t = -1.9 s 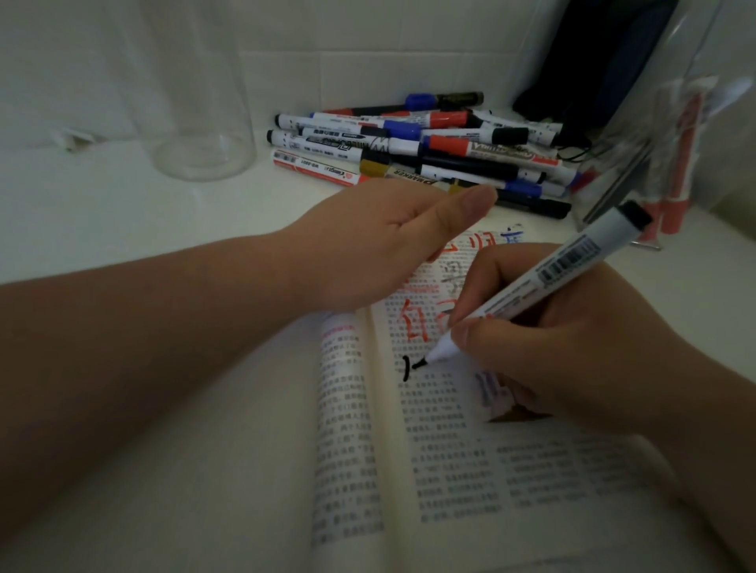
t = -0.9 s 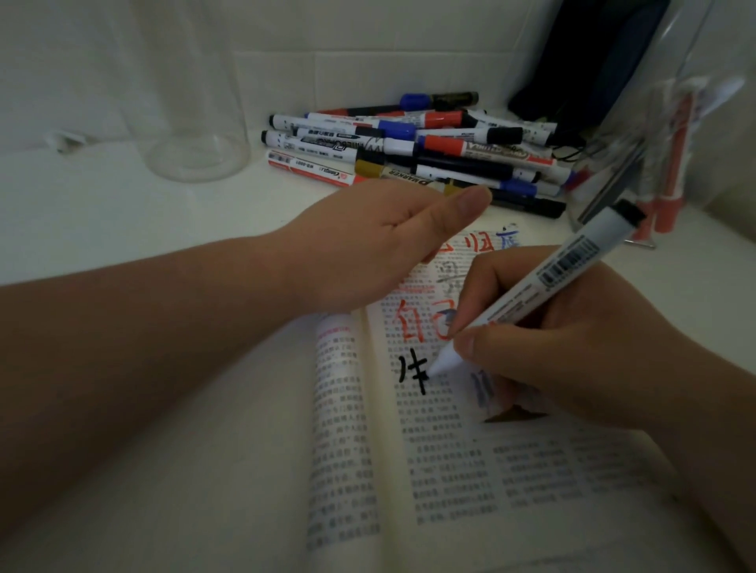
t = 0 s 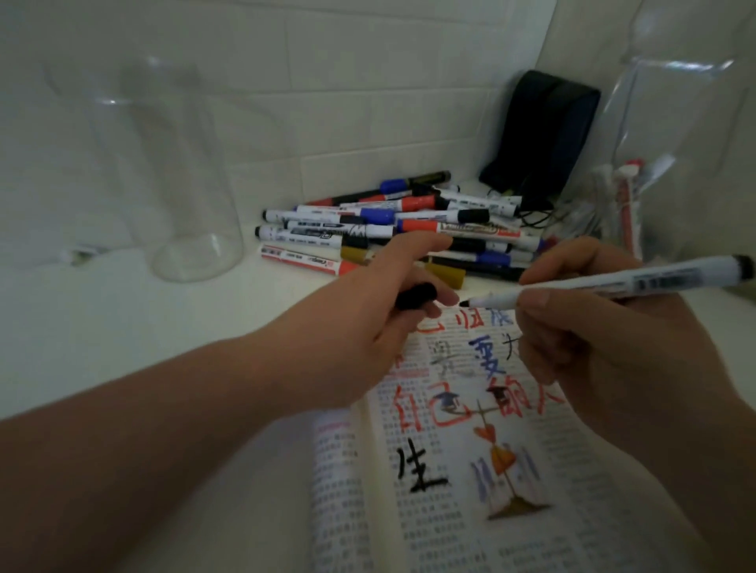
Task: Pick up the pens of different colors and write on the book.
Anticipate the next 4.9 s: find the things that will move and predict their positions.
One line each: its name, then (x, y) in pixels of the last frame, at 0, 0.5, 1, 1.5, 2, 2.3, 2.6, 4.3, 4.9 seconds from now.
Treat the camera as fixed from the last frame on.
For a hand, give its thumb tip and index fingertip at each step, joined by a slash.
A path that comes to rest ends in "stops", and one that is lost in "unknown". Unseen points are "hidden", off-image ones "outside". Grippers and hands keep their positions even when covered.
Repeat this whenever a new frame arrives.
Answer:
white marker with black cap: (614, 284) (568, 308) (517, 280) (456, 307) (467, 303) (525, 254) (692, 147) hidden hidden
red whiteboard marker: (307, 261) (307, 261) (307, 261) (307, 261) (307, 261) (307, 261) (307, 261) (400, 279) (496, 231)
left hand: (427, 308)/(463, 239) (457, 344)/(458, 319) (444, 231)/(428, 300) (393, 222)/(376, 300) (434, 226)/(395, 298) (463, 244)/(456, 265) (548, 344)/(532, 279) (421, 284)/(432, 278) (456, 298)/(468, 269)
right hand: (507, 321)/(528, 301) (472, 318)/(489, 315) (537, 291)/(535, 287) (472, 319)/(452, 298) (489, 302)/(502, 327) (559, 242)/(545, 239) (675, 167)/(700, 120) unknown

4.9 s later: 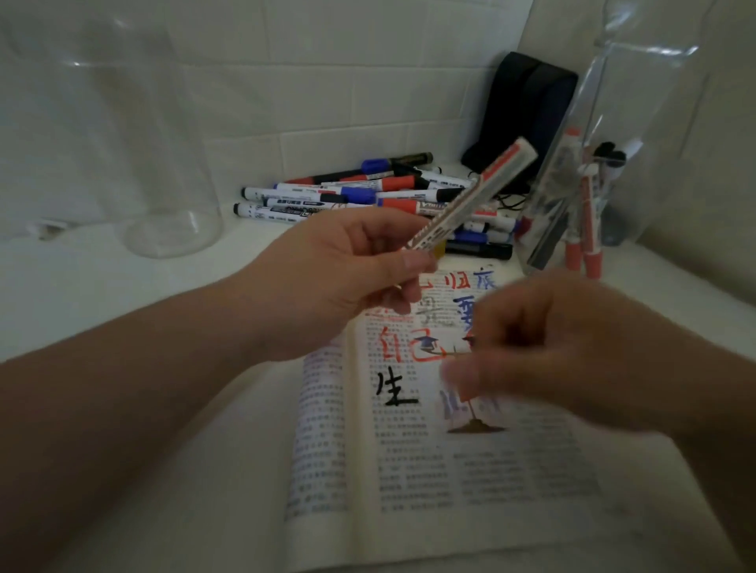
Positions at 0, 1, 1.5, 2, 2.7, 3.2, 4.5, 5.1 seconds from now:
red whiteboard marker: (467, 203) (488, 295) (492, 316) (477, 320) (478, 321) (489, 315) (510, 277) (444, 280)
left hand: (430, 269)/(442, 242) (420, 186)/(449, 275) (424, 203)/(441, 278) (426, 208)/(440, 282) (429, 212)/(438, 285) (437, 215)/(444, 288) (440, 317)/(432, 304) (405, 223)/(353, 275)
right hand: (423, 401)/(495, 389) (476, 301)/(448, 301) (422, 350)/(426, 347) (417, 355)/(422, 363) (419, 361)/(427, 367) (426, 358)/(434, 365) (465, 290)/(484, 287) (456, 290)/(448, 282)

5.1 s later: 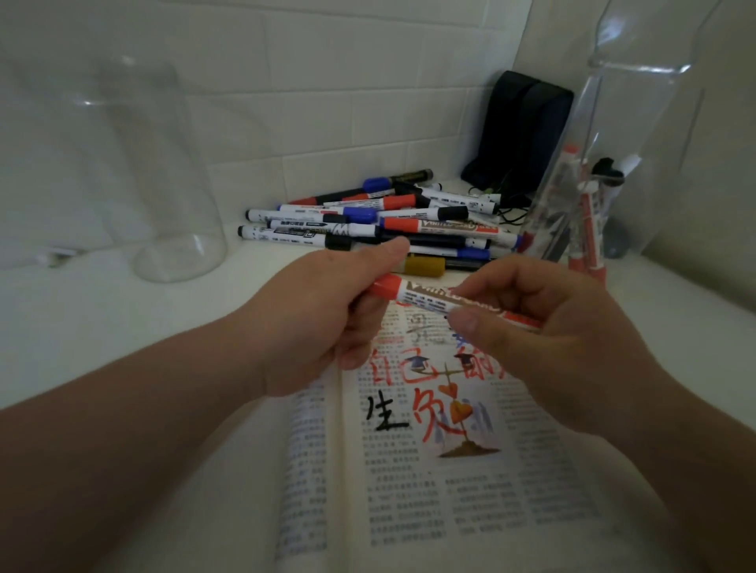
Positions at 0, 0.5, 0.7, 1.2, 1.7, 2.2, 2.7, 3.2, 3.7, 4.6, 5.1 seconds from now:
red whiteboard marker: (449, 304) (504, 270) (539, 237) (673, 151) (637, 173) stops
yellow double-ended paint marker: (411, 265) (411, 265) (411, 265) (411, 265) (377, 258) (409, 292) (405, 264) (397, 259) (401, 298) (519, 273) (574, 258)
left hand: (409, 247)/(358, 300) (475, 244)/(436, 310) (511, 302)/(480, 287) (477, 315)/(445, 346) (416, 306)/(407, 307) (409, 305)/(406, 290) (406, 314)/(416, 264) (413, 315)/(422, 255) (401, 281)/(410, 286) (474, 297)/(460, 288) (485, 253)/(452, 336)
right hand: (461, 315)/(453, 305) (520, 265)/(528, 259) (547, 223)/(547, 214) (663, 150)/(719, 102) (420, 317)/(405, 256) (421, 316)/(456, 308) (421, 312)/(432, 289) (413, 315)/(409, 245) (407, 319)/(411, 257) (481, 249)/(474, 272) (507, 229)/(501, 269)

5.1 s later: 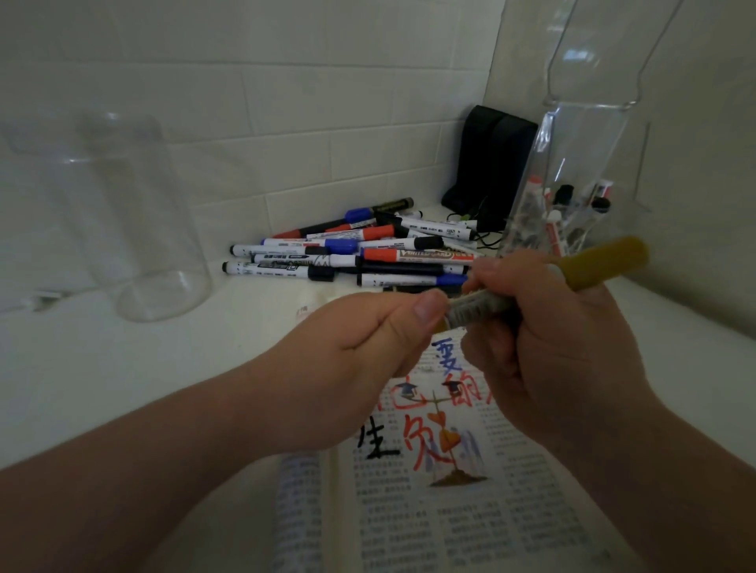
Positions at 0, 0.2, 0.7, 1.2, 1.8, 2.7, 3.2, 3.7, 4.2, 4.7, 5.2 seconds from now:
yellow double-ended paint marker: (514, 295) (585, 252) (511, 298) (547, 353) (534, 366) (539, 367) (541, 364) (535, 388) (554, 355) (541, 256) (501, 305)
left hand: (439, 290)/(413, 369) (408, 307)/(377, 351) (405, 343)/(386, 343) (410, 355)/(395, 346) (410, 355)/(385, 355) (410, 358)/(380, 356) (410, 359)/(388, 351) (412, 364)/(394, 344) (417, 359)/(408, 337) (415, 326)/(399, 323) (429, 339)/(412, 333)
right hand: (463, 264)/(464, 300) (537, 235)/(563, 269) (451, 301)/(444, 307) (466, 385)/(482, 383) (464, 396)/(473, 397) (460, 401)/(478, 399) (467, 399)/(486, 398) (475, 437)/(478, 427) (492, 407)/(504, 398) (486, 275)/(490, 276) (480, 309)/(470, 312)

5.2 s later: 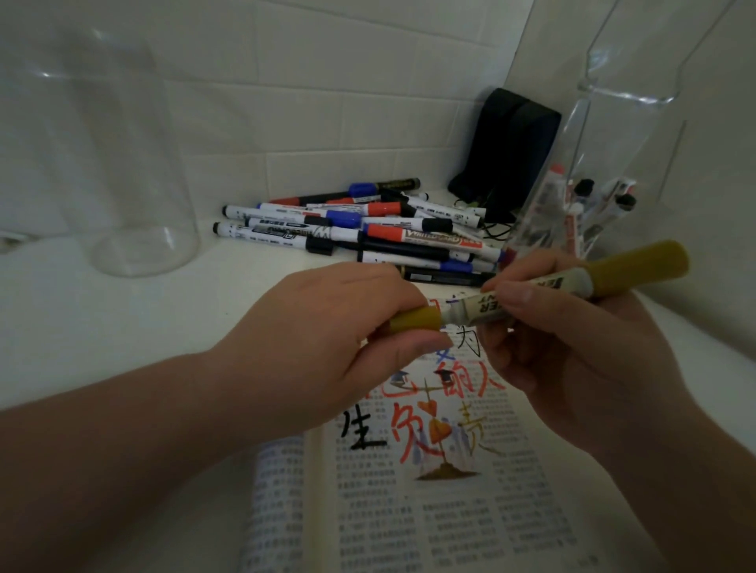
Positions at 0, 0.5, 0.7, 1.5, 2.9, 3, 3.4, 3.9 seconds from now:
yellow double-ended paint marker: (537, 291) (517, 301) (499, 304) (475, 295) (647, 267) (623, 292) (613, 381) (608, 391)
left hand: (445, 323)/(422, 315) (443, 319)/(421, 314) (433, 324)/(410, 318) (461, 307)/(453, 278) (440, 284)/(426, 321) (430, 311)/(426, 333) (385, 313)/(413, 327) (407, 306)/(410, 306)
right hand: (516, 292)/(493, 297) (488, 300)/(466, 305) (471, 306)/(464, 327) (425, 316)/(436, 333) (572, 240)/(612, 276) (536, 278)/(590, 302) (528, 402)/(541, 400) (525, 423)/(537, 425)

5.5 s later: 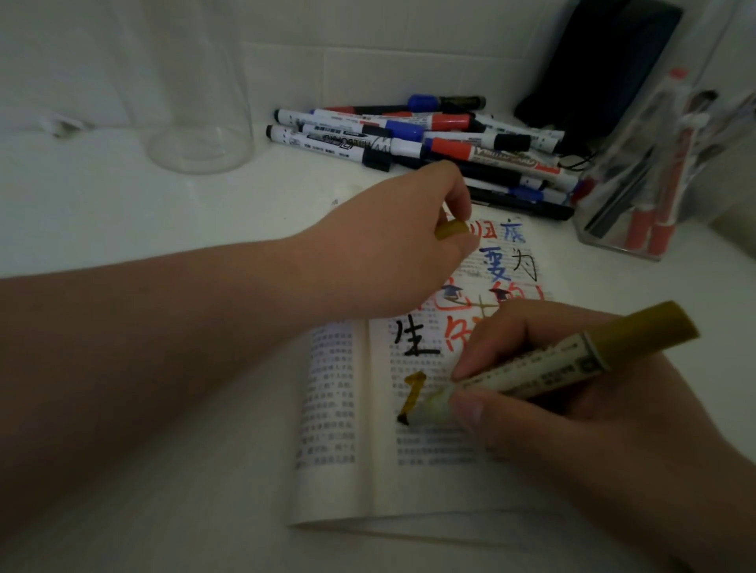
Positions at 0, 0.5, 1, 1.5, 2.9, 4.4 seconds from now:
yellow double-ended paint marker: hidden hidden (673, 240) (606, 256) (667, 144) outside
red-capped whiteboard marker: (495, 156) (495, 156) (495, 156) (495, 156) (495, 156) (537, 139)
left hand: (487, 223)/(476, 210) (489, 225)/(484, 209) (507, 246)/(492, 211) (541, 269)/(538, 243) (593, 241)/(536, 221) (508, 227)/(506, 171)

